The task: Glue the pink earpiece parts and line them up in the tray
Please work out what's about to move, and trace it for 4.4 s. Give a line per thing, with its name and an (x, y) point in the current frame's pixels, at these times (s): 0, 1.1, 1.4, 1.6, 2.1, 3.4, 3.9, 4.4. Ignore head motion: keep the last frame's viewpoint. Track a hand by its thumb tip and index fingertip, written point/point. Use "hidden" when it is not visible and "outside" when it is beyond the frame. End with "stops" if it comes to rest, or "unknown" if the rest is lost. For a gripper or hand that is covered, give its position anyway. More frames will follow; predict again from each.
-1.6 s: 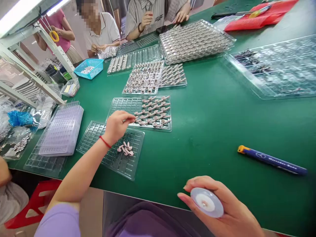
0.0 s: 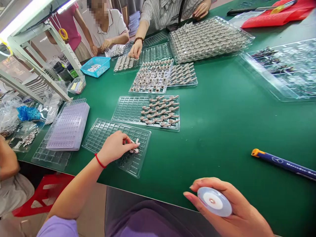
translucent glue bottle: (215, 201) (190, 205) (184, 206) (177, 206) (184, 213) (184, 220) (184, 219) (193, 213)
pink earpiece part: (137, 143) (139, 191) (144, 196) (155, 210) (160, 214) (141, 188) (141, 187) (145, 194)
left hand: (137, 145)/(131, 148) (141, 194)/(141, 198) (148, 201)/(148, 203) (160, 211)/(160, 216) (167, 217)/(164, 224) (138, 189)/(141, 186) (137, 189)/(141, 186) (140, 196)/(144, 192)

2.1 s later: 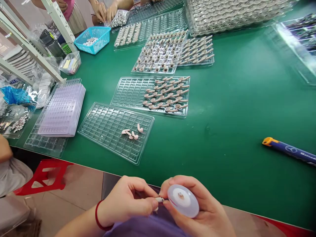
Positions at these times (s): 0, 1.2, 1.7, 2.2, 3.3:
translucent glue bottle: (183, 200) (182, 206) (182, 205) (191, 198) (160, 210)
pink earpiece part: (159, 201) (138, 175) (139, 174) (142, 181) (147, 191)
left hand: (167, 206)/(161, 210) (135, 176)/(138, 173) (135, 176)/(138, 173) (137, 183)/(142, 179) (152, 190)/(150, 197)
right hand: (166, 200)/(169, 189) (177, 205)/(170, 190) (176, 204)/(170, 187) (178, 198)/(177, 178) (167, 196)/(154, 195)

